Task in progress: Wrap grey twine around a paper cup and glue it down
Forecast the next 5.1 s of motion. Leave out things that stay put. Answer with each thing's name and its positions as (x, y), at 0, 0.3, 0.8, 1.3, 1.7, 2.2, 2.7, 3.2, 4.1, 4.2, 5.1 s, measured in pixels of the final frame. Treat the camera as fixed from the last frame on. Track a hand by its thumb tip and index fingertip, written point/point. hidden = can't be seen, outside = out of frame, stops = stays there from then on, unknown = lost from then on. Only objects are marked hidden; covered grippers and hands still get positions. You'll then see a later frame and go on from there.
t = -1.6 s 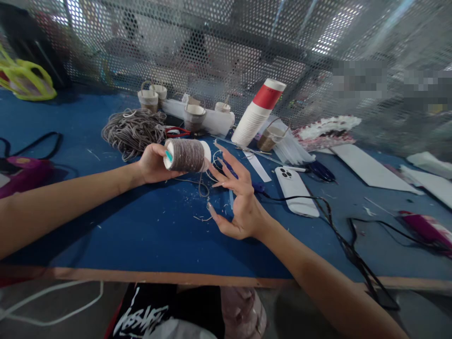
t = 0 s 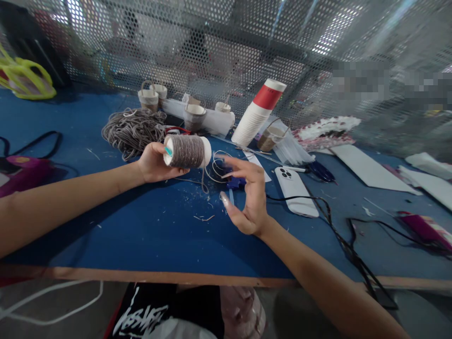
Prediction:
twine-wrapped paper cup: (187, 152) (186, 148) (186, 147) (185, 143) (186, 144) (187, 145) (186, 148) (185, 147) (186, 144) (187, 147) (193, 162)
left hand: (168, 153)/(187, 142) (168, 151)/(184, 141) (170, 152)/(185, 140) (169, 149)/(184, 141) (171, 151)/(186, 143) (172, 149)/(188, 143) (172, 150)/(189, 145) (172, 151)/(187, 144) (176, 147)/(196, 146) (175, 149)/(196, 145) (183, 173)/(195, 139)
right hand: (224, 198)/(228, 181) (215, 201)/(218, 192) (210, 202)/(212, 198) (214, 202)/(214, 199) (223, 200)/(227, 198) (208, 200)/(213, 195) (202, 199)/(204, 190) (203, 200)/(204, 190) (224, 196)/(231, 180) (222, 196)/(226, 177) (269, 151)/(257, 161)

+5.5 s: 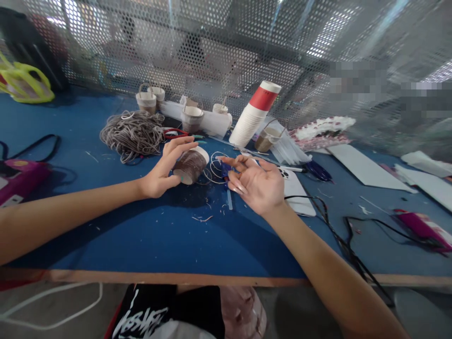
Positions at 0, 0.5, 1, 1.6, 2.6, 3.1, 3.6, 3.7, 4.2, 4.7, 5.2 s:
left hand: (184, 177)/(201, 147) (202, 162)/(193, 176) (202, 164)/(193, 175) (165, 127)/(162, 133) (195, 148)/(187, 166) (180, 129)/(173, 130) (193, 159)/(199, 164) (192, 158)/(199, 164) (194, 158)/(200, 167) (193, 162)/(200, 165) (187, 138)/(190, 134)
right hand: (253, 159)/(240, 163) (237, 176)/(226, 177) (251, 155)/(243, 169) (259, 149)/(251, 157) (245, 203)/(220, 176) (256, 171)/(230, 164) (255, 173)/(229, 166) (253, 177)/(228, 167) (244, 196)/(225, 172) (208, 219)/(212, 182) (264, 167)/(241, 160)

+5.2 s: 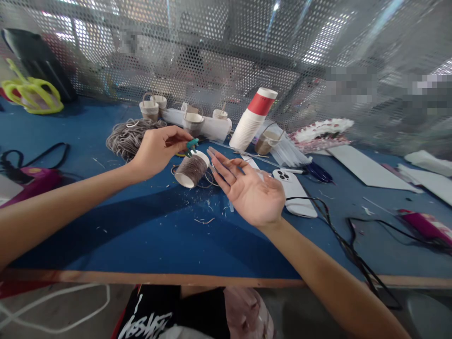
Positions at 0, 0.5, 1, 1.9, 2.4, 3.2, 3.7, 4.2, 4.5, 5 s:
twine-wrapped paper cup: (192, 169) (192, 169) (192, 169) (194, 169) (192, 156) (194, 165) (196, 168) (201, 172) (203, 171) (198, 164)
blue hot glue gun: (238, 182) (238, 182) (238, 182) (238, 182) (238, 182) (255, 153) (269, 152) (262, 154) (250, 161) (253, 161)
left hand: (189, 144)/(191, 140) (194, 143)/(190, 155) (220, 194)/(192, 205) (196, 193)/(201, 142) (196, 177)/(187, 128) (196, 187)/(189, 147) (196, 191)/(188, 140) (193, 198)/(194, 150) (198, 190)/(201, 148) (196, 182)/(193, 147)
right hand: (261, 170)/(239, 163) (265, 156)/(239, 159) (217, 179)/(217, 192) (250, 150)/(251, 158) (239, 176)/(240, 161) (244, 158)/(245, 158) (249, 154)/(258, 172) (245, 160)/(243, 157) (241, 167)/(234, 166) (243, 169)/(233, 167)

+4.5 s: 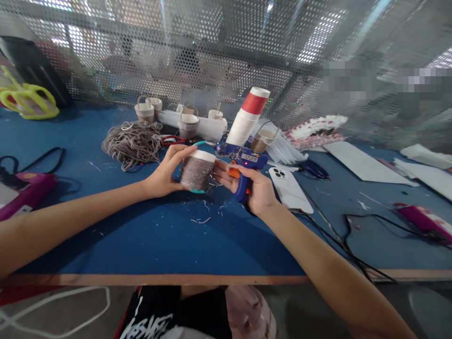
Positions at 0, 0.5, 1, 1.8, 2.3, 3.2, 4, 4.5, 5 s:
twine-wrapped paper cup: (198, 170) (193, 164) (193, 162) (195, 167) (195, 167) (194, 164) (191, 161) stops
blue hot glue gun: (242, 159) (245, 159) (252, 152) (241, 168) (242, 167) (248, 164) stops
left hand: (194, 190)/(196, 148) (193, 182)/(188, 147) (191, 179)/(185, 146) (190, 182)/(188, 150) (191, 182)/(189, 150) (191, 182)/(187, 148) (192, 182)/(186, 146) (190, 183)/(182, 142) (190, 184)/(182, 143)
right hand: (235, 166)/(229, 165) (237, 168)/(227, 166) (248, 159)/(239, 168) (221, 175)/(233, 194) (221, 177)/(235, 196) (228, 177)/(238, 187) (230, 174)/(244, 190) stops

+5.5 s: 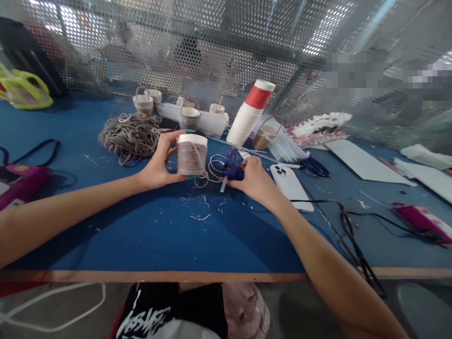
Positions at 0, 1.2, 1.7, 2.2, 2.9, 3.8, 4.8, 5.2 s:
twine-wrapped paper cup: (191, 155) (196, 167) (196, 171) (193, 169) (190, 165) (188, 163) stops
left hand: (190, 179)/(186, 135) (187, 185)/(197, 147) (185, 181)/(198, 147) (178, 175)/(195, 139) (174, 168)/(193, 140) (167, 165)/(191, 139) (163, 161)/(190, 140) (163, 159)/(190, 140)
right hand: (223, 179)/(238, 166) (223, 171)/(228, 165) (234, 163)/(243, 157) (223, 182)/(221, 160) (223, 183)/(219, 167) (225, 182)/(224, 174) (223, 186)/(222, 179) (229, 184)/(228, 179)

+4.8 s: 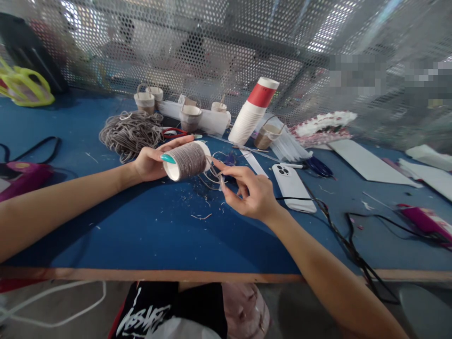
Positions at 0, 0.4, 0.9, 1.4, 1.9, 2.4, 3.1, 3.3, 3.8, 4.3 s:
twine-wrapped paper cup: (187, 160) (187, 159) (186, 157) (185, 155) (185, 155) (184, 150) stops
left hand: (164, 159)/(192, 139) (163, 158)/(191, 139) (164, 155)/(191, 136) (164, 153)/(190, 135) (164, 152)/(190, 134) (165, 146)/(190, 134) (163, 147)/(187, 139) (163, 147)/(186, 139) (162, 144)/(182, 134) (162, 144)/(182, 136)
right hand: (225, 185)/(223, 178) (231, 183)/(230, 178) (221, 192)/(222, 184) (226, 189)/(226, 190) (219, 194)/(220, 187) (220, 193)/(220, 192) (215, 195)/(217, 187) (216, 194)/(218, 189) (214, 196)/(217, 197) (211, 197)/(211, 183)

